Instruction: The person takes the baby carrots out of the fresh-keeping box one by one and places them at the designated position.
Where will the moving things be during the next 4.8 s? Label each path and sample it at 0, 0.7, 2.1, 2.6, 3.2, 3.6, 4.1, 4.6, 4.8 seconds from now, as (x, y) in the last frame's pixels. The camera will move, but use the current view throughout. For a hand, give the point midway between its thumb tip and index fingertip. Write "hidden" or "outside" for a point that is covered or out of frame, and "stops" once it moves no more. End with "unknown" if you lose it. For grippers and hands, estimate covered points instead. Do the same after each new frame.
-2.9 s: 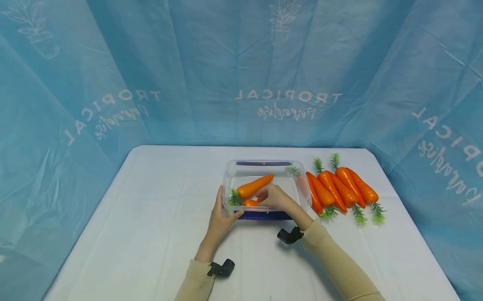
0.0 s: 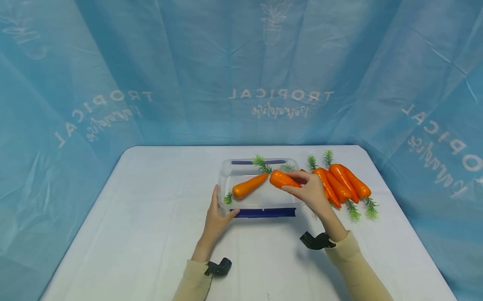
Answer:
orange toy carrot: (288, 182) (316, 198) (318, 222) (316, 223) (313, 218) stops
right hand: (278, 180) (307, 193) (310, 211) (308, 213) (316, 200) (304, 188) (286, 175) (267, 172) (261, 172)

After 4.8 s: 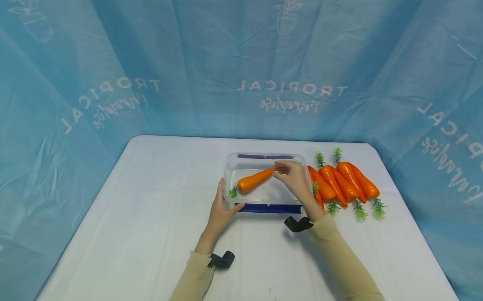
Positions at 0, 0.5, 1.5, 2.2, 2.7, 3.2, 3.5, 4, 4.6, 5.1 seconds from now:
orange toy carrot: (254, 181) (254, 181) (256, 184) (258, 192) (257, 191) (257, 178) (260, 176) (279, 174) (315, 182) (333, 193)
right hand: (267, 168) (252, 172) (247, 180) (249, 189) (249, 188) (249, 176) (252, 175) (273, 173) (310, 181) (328, 191)

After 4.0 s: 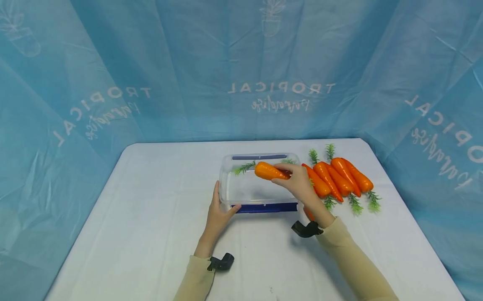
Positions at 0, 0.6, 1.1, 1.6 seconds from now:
orange toy carrot: (272, 173) (308, 179) (326, 189) (334, 199)
right hand: (267, 172) (303, 179) (322, 188) (331, 200)

